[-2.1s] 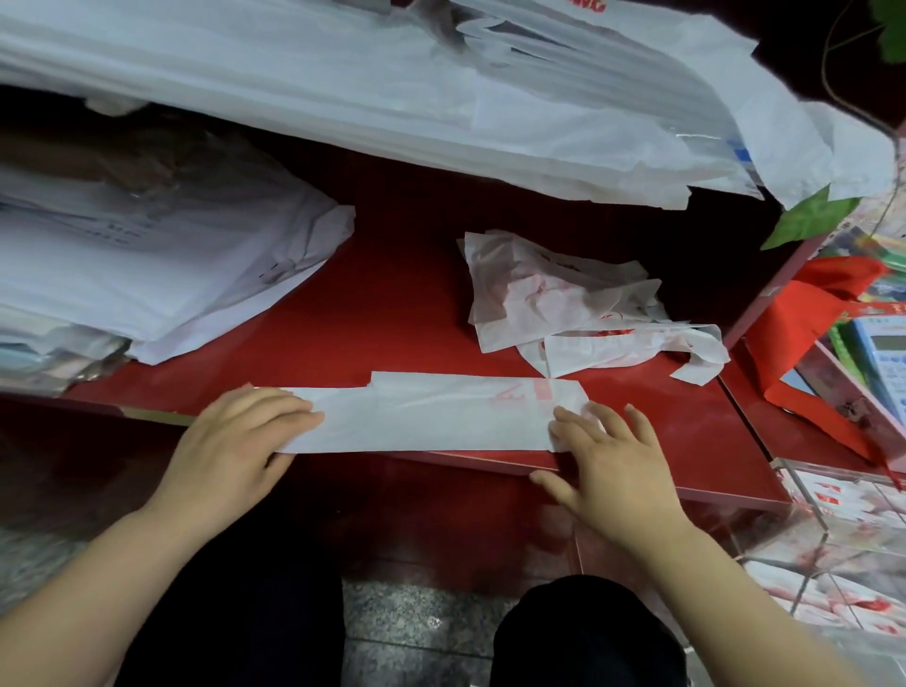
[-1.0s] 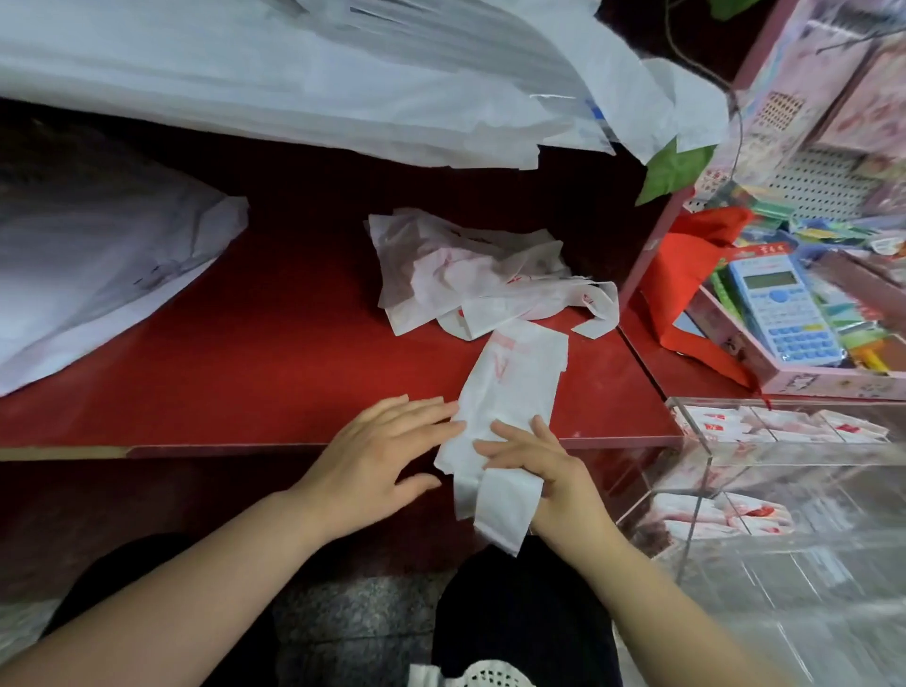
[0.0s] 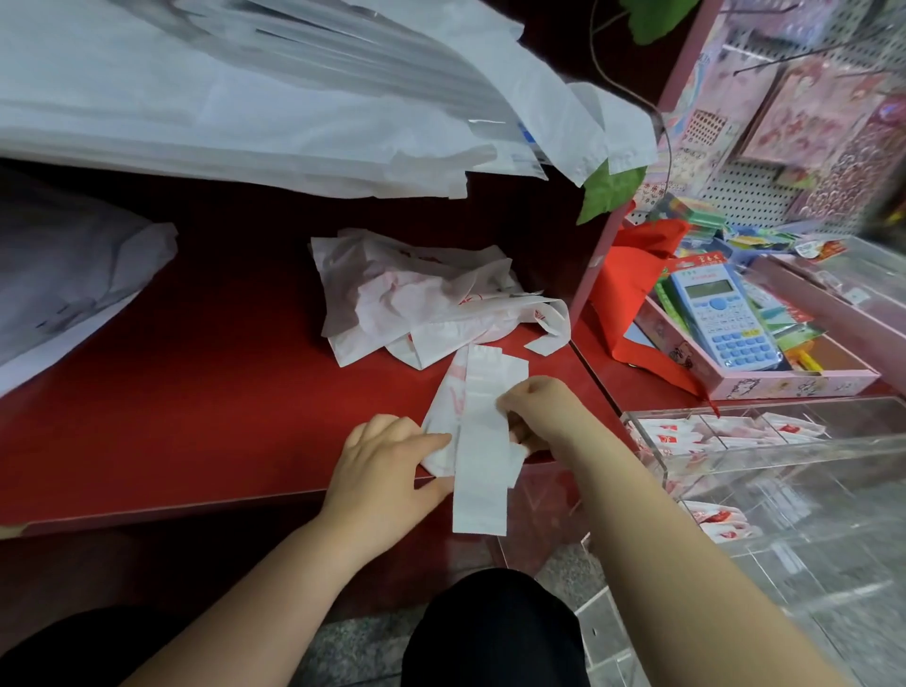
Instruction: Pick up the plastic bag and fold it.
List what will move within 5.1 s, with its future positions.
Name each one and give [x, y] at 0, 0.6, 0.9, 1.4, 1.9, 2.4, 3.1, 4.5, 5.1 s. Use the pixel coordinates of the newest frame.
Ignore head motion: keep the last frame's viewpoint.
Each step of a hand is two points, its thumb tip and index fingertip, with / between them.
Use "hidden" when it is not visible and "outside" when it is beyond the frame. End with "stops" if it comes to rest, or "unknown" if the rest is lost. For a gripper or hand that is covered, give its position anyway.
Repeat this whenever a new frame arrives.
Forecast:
white plastic bag with red print: [477, 422] [475, 420] [471, 420] [474, 419] [480, 430] [473, 440] [457, 419] [475, 443] [557, 477]
left hand: [457, 483]/[448, 447] [426, 492]/[440, 452] [422, 491]/[431, 459] [426, 476]/[433, 454] [425, 474]/[424, 452] [423, 483]/[433, 471] [434, 429]/[379, 481] [467, 527]/[468, 403] [572, 483]/[522, 491]
right hand: [508, 407]/[507, 414] [475, 468]/[478, 475] [510, 386]/[528, 415] [537, 428]/[545, 416] [486, 478]/[499, 454] [489, 506]/[475, 439] [485, 426]/[505, 458] [465, 499]/[480, 439] [545, 524]/[561, 510]

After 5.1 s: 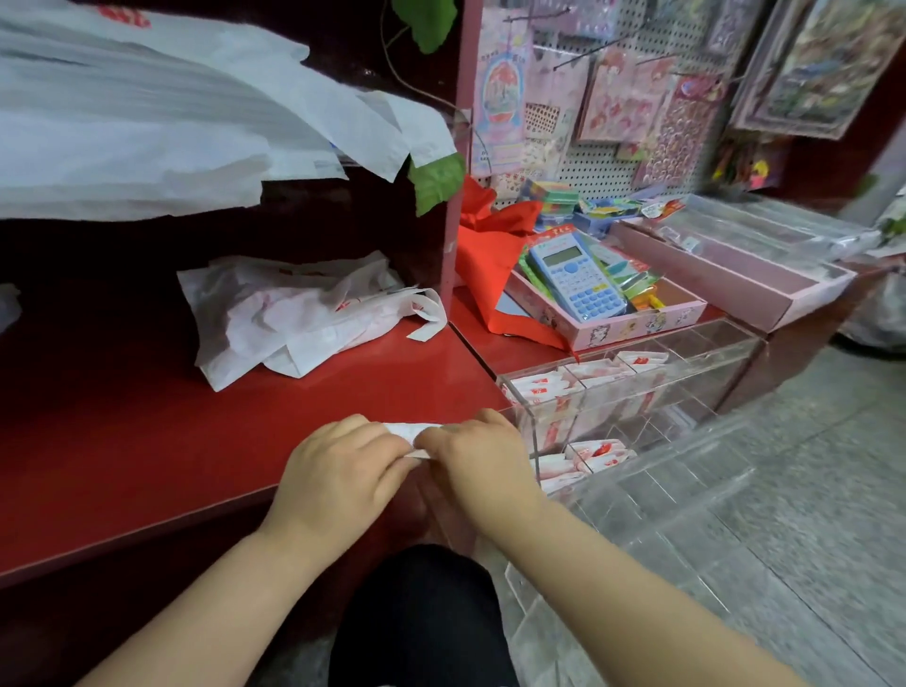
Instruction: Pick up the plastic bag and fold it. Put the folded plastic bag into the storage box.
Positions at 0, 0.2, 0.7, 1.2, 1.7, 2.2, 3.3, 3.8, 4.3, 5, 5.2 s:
white plastic bag with red print: [411, 438] [522, 428] [676, 411] [649, 437] [640, 433] hidden [598, 426] hidden hidden hidden hidden
white plastic bag with red print: [262, 316] [262, 316] [262, 316] [262, 316] [262, 316] [262, 316] [271, 316] [261, 306] [227, 407] [218, 431] [210, 418]
left hand: [426, 440]/[396, 461] [510, 413]/[485, 422] [557, 409]/[516, 402] [554, 405]/[514, 398] [557, 406]/[516, 395] [554, 406]/[512, 401] [188, 468]/[182, 473] [183, 452]/[172, 442] [170, 535]/[144, 486] outside/[19, 574] [0, 549]/[1, 572]
right hand: [434, 488]/[439, 470] [527, 427]/[511, 423] [698, 424]/[678, 430] [657, 428]/[635, 428] [647, 424]/[632, 428] [641, 435]/[636, 449] [275, 375]/[269, 321] [216, 320]/[223, 334] [303, 494]/[242, 477] [340, 463]/[307, 454] [330, 442]/[317, 442]

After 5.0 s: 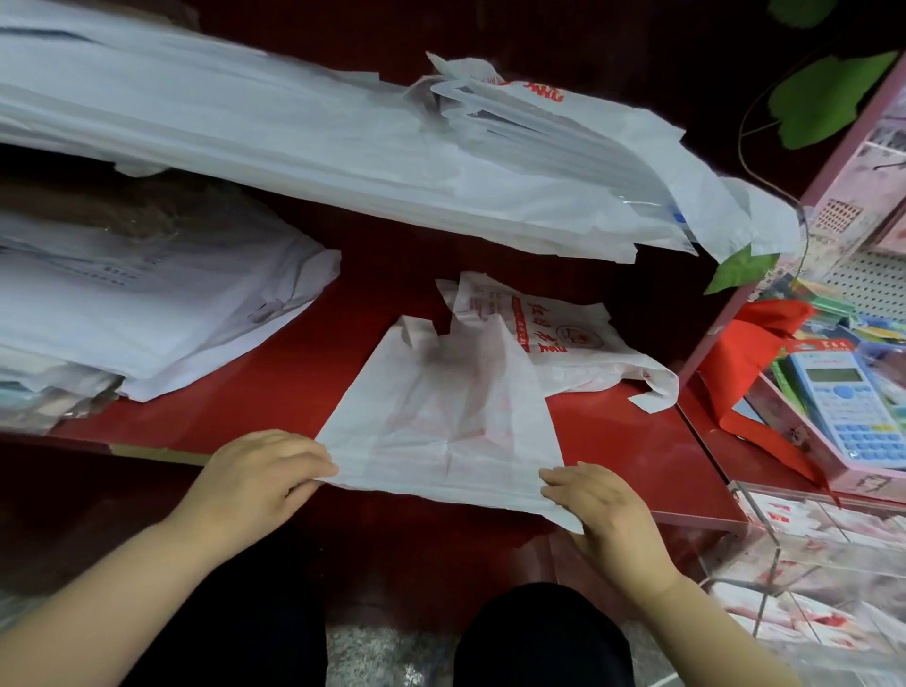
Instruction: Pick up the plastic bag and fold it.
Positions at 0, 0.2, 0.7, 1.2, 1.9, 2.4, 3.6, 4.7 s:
white plastic bag with red print: [446, 422] [442, 409] [445, 401] [445, 406] [439, 409] [387, 420] [431, 406] [424, 410]
left hand: [341, 455]/[332, 479] [328, 455]/[334, 474] [339, 411]/[328, 415] [431, 475]/[413, 434] [308, 517]/[351, 433] [414, 516]/[428, 503] [281, 376]/[291, 377] [476, 402]/[470, 382]
right hand: [555, 500]/[541, 481] [558, 478]/[544, 472] [556, 437]/[551, 442] [552, 425]/[561, 435] [534, 468]/[539, 415] [445, 497]/[437, 480] [537, 416]/[558, 450] [531, 424]/[529, 414]

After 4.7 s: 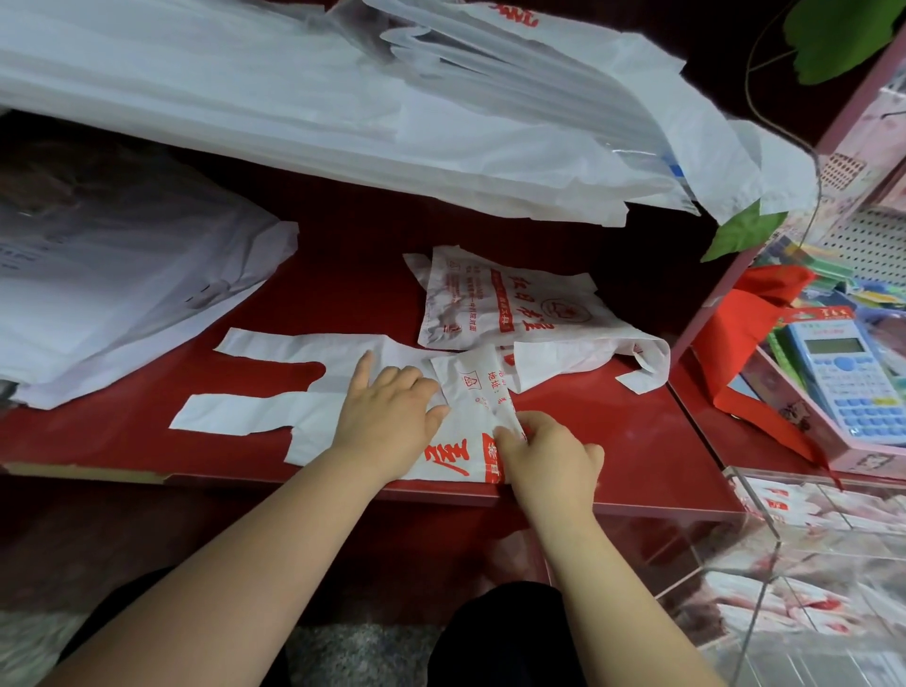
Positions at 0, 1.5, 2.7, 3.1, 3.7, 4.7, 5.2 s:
white plastic bag with red print: [382, 407] [374, 425] [375, 398] [374, 412] [366, 408] [351, 410] [379, 429]
left hand: [447, 391]/[442, 367] [472, 396]/[480, 376] [281, 437]/[256, 395] [263, 473]/[261, 412] [389, 517]/[374, 463] [343, 505]/[346, 498] [239, 494]/[269, 489]
right hand: [510, 413]/[508, 401] [497, 391]/[495, 372] [505, 407]/[506, 377] [511, 418]/[509, 390] [444, 443]/[433, 423] [415, 489]/[408, 423] [462, 495]/[459, 480]

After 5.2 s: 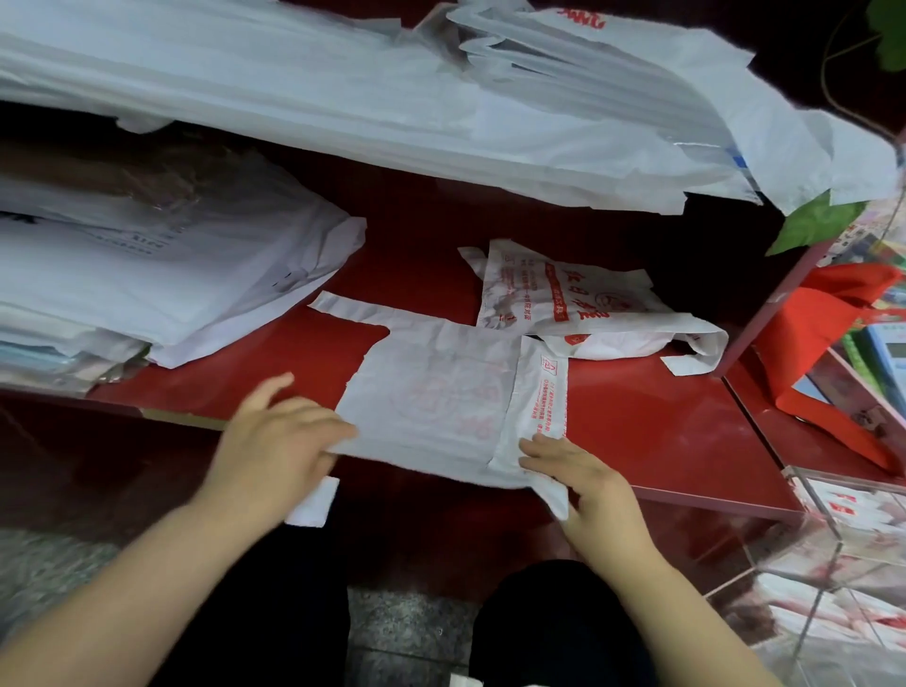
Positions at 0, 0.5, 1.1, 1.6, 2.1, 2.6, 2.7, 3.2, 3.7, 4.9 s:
white plastic bag with red print: [439, 401] [434, 387] [435, 386] [436, 395] [427, 391] [424, 384] [428, 384] [440, 379] [437, 376] [427, 369]
left hand: [320, 447]/[343, 447] [279, 347]/[274, 361] [404, 355]/[413, 354] [510, 439]/[493, 383] [398, 391]/[369, 346] [455, 419]/[458, 402] [506, 425]/[514, 399] [514, 437]/[535, 405] [495, 435]/[524, 407] [490, 426]/[529, 411]
right hand: [513, 464]/[510, 455] [557, 416]/[545, 416] [555, 421]/[550, 398] [566, 426]/[569, 390] [519, 440]/[510, 429] [513, 448]/[505, 439] [526, 430]/[511, 418] [538, 386]/[548, 402] [522, 391]/[532, 357] [527, 450]/[496, 434]

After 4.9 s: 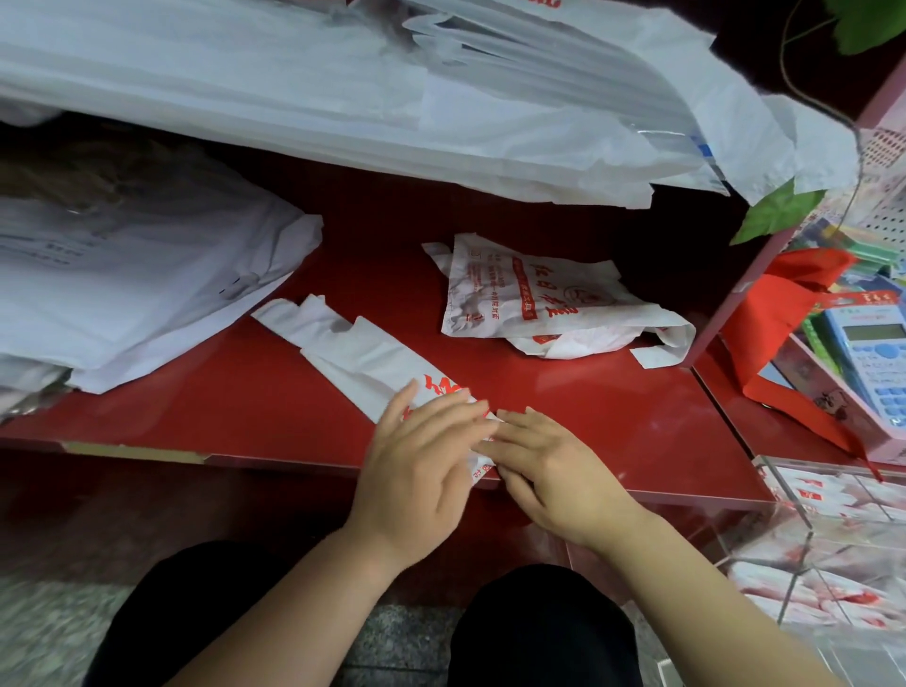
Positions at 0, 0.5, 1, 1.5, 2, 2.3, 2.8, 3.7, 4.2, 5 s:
white plastic bag with red print: [389, 380] [402, 385] [378, 403] [345, 423] [334, 427] [354, 416] [458, 452] [477, 411] [474, 410] [463, 435]
left hand: [459, 440]/[499, 420] [413, 389]/[419, 347] [324, 412]/[305, 413] [397, 406]/[393, 353] [220, 478]/[270, 434] [270, 471]/[298, 456] [451, 561]/[451, 511] [443, 413]/[463, 414] [451, 411]/[472, 372] [415, 483]/[453, 451]
right hand: [500, 459]/[467, 442] [480, 469]/[475, 438] [508, 443]/[500, 437] [467, 421]/[467, 395] [438, 380]/[430, 353] [418, 365]/[407, 322] [489, 493]/[459, 477] [510, 409]/[515, 395] [504, 418]/[504, 403] [470, 532]/[473, 416]

